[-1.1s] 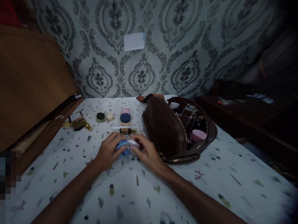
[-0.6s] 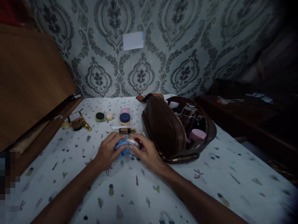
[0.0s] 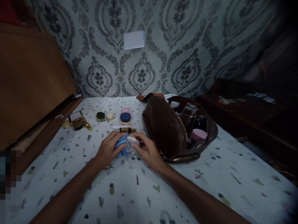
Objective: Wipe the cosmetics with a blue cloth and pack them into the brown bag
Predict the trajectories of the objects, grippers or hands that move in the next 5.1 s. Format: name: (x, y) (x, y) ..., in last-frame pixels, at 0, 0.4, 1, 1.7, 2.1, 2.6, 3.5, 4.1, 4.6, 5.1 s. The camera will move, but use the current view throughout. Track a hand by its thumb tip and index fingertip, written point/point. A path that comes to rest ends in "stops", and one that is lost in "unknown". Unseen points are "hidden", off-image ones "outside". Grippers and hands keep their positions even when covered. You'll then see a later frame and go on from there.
blue cloth: (122, 147) (122, 148) (118, 146) (119, 147) (121, 143) (120, 145) (133, 142) (121, 140) (124, 151) (175, 136)
round cosmetic jar with pink lid: (133, 144) (133, 146) (130, 143) (130, 145) (129, 144) (129, 145) (133, 138) (132, 144) (141, 146) (239, 125)
left hand: (126, 143)/(127, 135) (126, 144)/(128, 142) (120, 136)/(126, 134) (121, 136)/(127, 132) (128, 146)/(127, 129) (124, 140)/(128, 132) (130, 152)/(139, 144) (124, 141)/(127, 130) (131, 139)/(130, 131) (172, 129)/(183, 123)
right hand: (131, 143)/(130, 138) (129, 145)/(129, 137) (134, 137)/(132, 136) (132, 139)/(126, 141) (131, 138)/(127, 143) (131, 140)/(127, 140) (136, 133)/(129, 138) (139, 132)/(126, 139) (146, 146)/(139, 140) (256, 130)/(237, 122)

